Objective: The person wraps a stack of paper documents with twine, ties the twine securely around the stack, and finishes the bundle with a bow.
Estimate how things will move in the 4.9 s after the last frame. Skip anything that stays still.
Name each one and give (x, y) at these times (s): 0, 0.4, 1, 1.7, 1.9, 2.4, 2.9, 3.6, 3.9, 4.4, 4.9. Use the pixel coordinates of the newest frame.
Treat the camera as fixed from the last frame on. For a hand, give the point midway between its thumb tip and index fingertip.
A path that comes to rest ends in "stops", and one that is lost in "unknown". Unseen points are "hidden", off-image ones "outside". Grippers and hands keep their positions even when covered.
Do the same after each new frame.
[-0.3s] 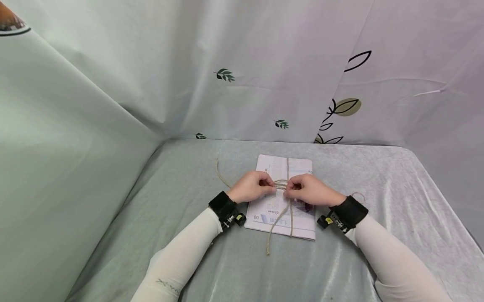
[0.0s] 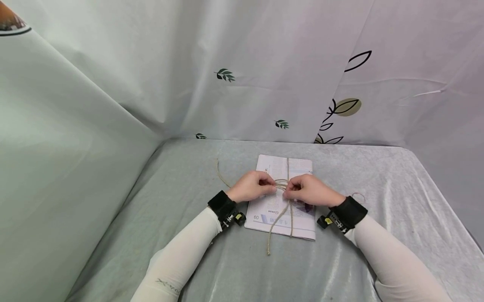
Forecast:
left hand: (274, 190) (272, 188) (268, 185) (264, 184) (266, 189) (271, 198) (271, 196) (276, 197) stops
right hand: (284, 198) (284, 199) (283, 197) (293, 195) (291, 190) (285, 186) (283, 188) (283, 185) (284, 188) stops

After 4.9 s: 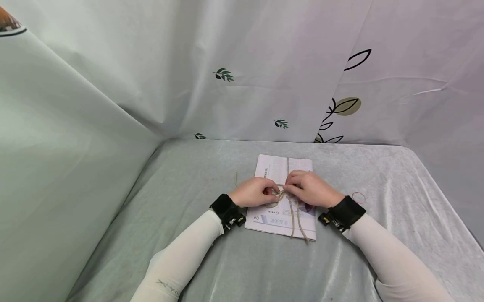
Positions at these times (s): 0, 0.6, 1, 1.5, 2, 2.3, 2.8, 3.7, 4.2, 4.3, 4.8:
left hand: (277, 198) (275, 200) (276, 199) (277, 198) (274, 198) (273, 197) (274, 196) (273, 204) (272, 207) (273, 207) (271, 201)
right hand: (283, 191) (283, 198) (283, 196) (283, 191) (280, 191) (280, 198) (281, 189) (286, 177) (286, 176) (286, 176) (286, 197)

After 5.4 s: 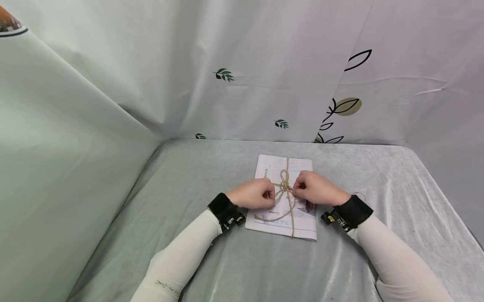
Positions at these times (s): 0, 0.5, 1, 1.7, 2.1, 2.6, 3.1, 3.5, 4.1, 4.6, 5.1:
left hand: (270, 205) (270, 216) (263, 205) (261, 186) (262, 185) (270, 209) (279, 213) (274, 210) (275, 202) (272, 175) (277, 179)
right hand: (293, 194) (293, 194) (293, 194) (290, 196) (290, 201) (291, 197) (297, 190) (294, 195) (295, 191) (284, 198) (283, 202)

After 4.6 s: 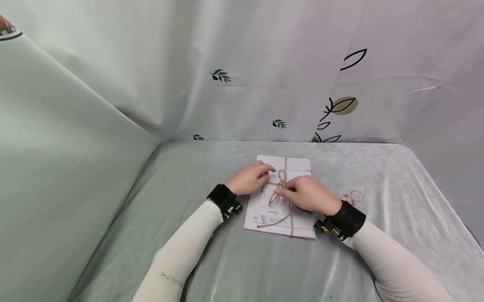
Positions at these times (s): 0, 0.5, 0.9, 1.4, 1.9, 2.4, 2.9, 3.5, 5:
left hand: (270, 174) (275, 179) (269, 185) (264, 192) (260, 191) (258, 190) (259, 192) stops
right hand: (282, 198) (281, 201) (294, 197) (301, 194) (309, 190) (303, 178) (302, 185) (308, 190) (309, 189)

